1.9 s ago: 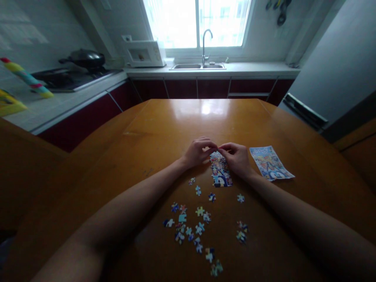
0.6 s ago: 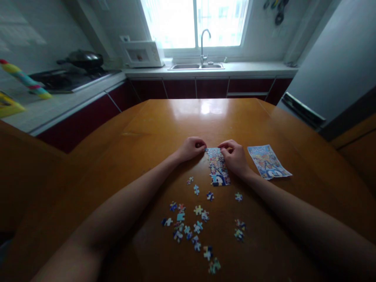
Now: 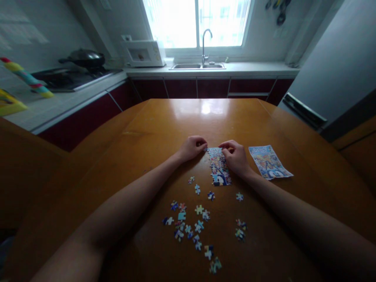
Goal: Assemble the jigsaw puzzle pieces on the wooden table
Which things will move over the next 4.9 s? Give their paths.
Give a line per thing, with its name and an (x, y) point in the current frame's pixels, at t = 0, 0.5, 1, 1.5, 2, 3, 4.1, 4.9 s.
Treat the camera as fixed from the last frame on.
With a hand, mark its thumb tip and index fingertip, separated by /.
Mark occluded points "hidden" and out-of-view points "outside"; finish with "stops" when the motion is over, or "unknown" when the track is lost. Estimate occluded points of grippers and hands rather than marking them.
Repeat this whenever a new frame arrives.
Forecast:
right hand: (224, 149)/(219, 149) (223, 150)/(217, 150) (224, 150)/(217, 150) (224, 150)/(217, 150) (224, 151)/(217, 150) (197, 194)/(196, 187) (213, 156)/(208, 155) (198, 229)/(199, 227)

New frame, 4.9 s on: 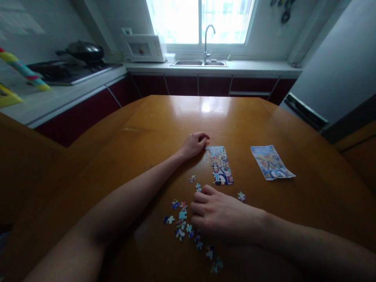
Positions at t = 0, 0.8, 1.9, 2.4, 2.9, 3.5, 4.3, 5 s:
light blue and white jigsaw piece: hidden hidden (222, 145) (221, 146) (221, 146) (219, 148) (212, 142) (207, 152)
left hand: (205, 139)/(209, 140) (205, 140)/(209, 140) (214, 141)/(215, 141) (218, 152)/(220, 145) (220, 152)/(221, 146) (220, 152)/(221, 149) (214, 146)/(216, 138) (209, 152)/(207, 151)
right hand: (199, 229)/(201, 226) (196, 235)/(197, 233) (222, 145)/(221, 143) (221, 146)/(222, 145) (220, 146)/(221, 145) (222, 146)/(224, 140) (223, 144)/(222, 142) (223, 148)/(219, 149)

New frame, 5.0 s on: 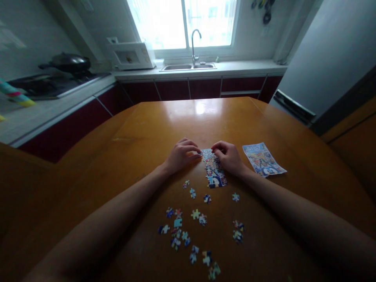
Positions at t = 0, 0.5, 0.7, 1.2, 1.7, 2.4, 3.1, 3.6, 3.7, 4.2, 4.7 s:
left hand: (202, 156)/(200, 154) (206, 158)/(206, 152) (205, 154)/(206, 148) (205, 155)/(206, 153) (202, 156)/(202, 158) (202, 155)/(204, 156) (202, 155)/(204, 151) (202, 155)/(204, 151) (202, 155)/(204, 151) (205, 156)/(205, 153) (205, 157)/(207, 156)
right hand: (215, 150)/(212, 152) (208, 154)/(208, 153) (208, 153)/(209, 151) (210, 152)/(211, 150) (215, 149)/(213, 149) (215, 151)/(211, 152) (212, 154)/(207, 154) (214, 157)/(205, 155) (214, 157)/(205, 155) (207, 156)/(205, 156) (209, 153)/(210, 152)

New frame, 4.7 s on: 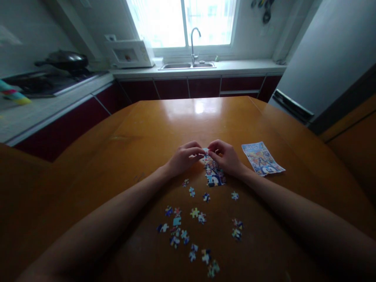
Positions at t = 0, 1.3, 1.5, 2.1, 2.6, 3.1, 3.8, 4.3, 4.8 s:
light blue jigsaw piece: (192, 191) (192, 191) (192, 191) (192, 191) (192, 191) (192, 191) (192, 191) (192, 193) (203, 159)
left hand: (204, 156)/(206, 155) (202, 156)/(201, 158) (198, 150)/(201, 152) (191, 149)/(201, 151) (192, 150)/(202, 153) (193, 150)/(203, 154) (194, 149)/(202, 151) (195, 149)/(202, 152) (197, 149)/(202, 149)
right hand: (208, 152)/(209, 150) (215, 152)/(210, 152) (215, 152)/(210, 152) (216, 150)/(211, 151) (217, 149)/(212, 150) (217, 150)/(211, 151) (191, 202)/(194, 192) (195, 196)/(195, 191) (205, 160)/(203, 159)

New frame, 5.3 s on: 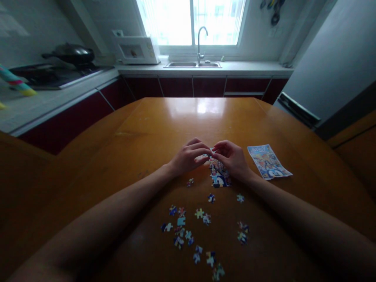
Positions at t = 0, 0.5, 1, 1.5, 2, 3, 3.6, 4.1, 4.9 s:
left hand: (211, 159)/(212, 157) (206, 155)/(205, 157) (206, 158)/(206, 160) (207, 158)/(210, 159) (196, 151)/(206, 156) (197, 151)/(206, 158) (196, 151)/(207, 158) (191, 146)/(202, 144) (194, 146)/(203, 147)
right hand: (212, 155)/(215, 149) (223, 148)/(220, 149) (222, 150)/(218, 151) (222, 151)/(216, 152) (223, 151)/(217, 152) (216, 157)/(207, 157) (213, 158)/(206, 158) (225, 149)/(217, 149) (197, 210)/(202, 203)

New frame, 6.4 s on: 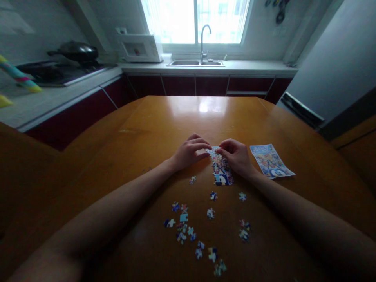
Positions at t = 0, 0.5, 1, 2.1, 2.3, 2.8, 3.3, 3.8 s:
pale yellow-green jigsaw piece: (215, 152) (214, 152) (214, 155) (210, 159) stops
left hand: (211, 155)/(212, 151) (212, 157)/(215, 154) (212, 158)/(215, 158) (209, 160)/(210, 161) (209, 161)/(210, 161) (209, 158)/(211, 158) (203, 146)/(208, 146) (197, 144)/(200, 146)
right hand: (217, 150)/(220, 149) (215, 153)/(217, 153) (215, 154)/(216, 153) (223, 148)/(220, 149) (223, 149)/(220, 149) (223, 148)/(220, 149) (225, 146)/(222, 146) (233, 147)/(229, 144)

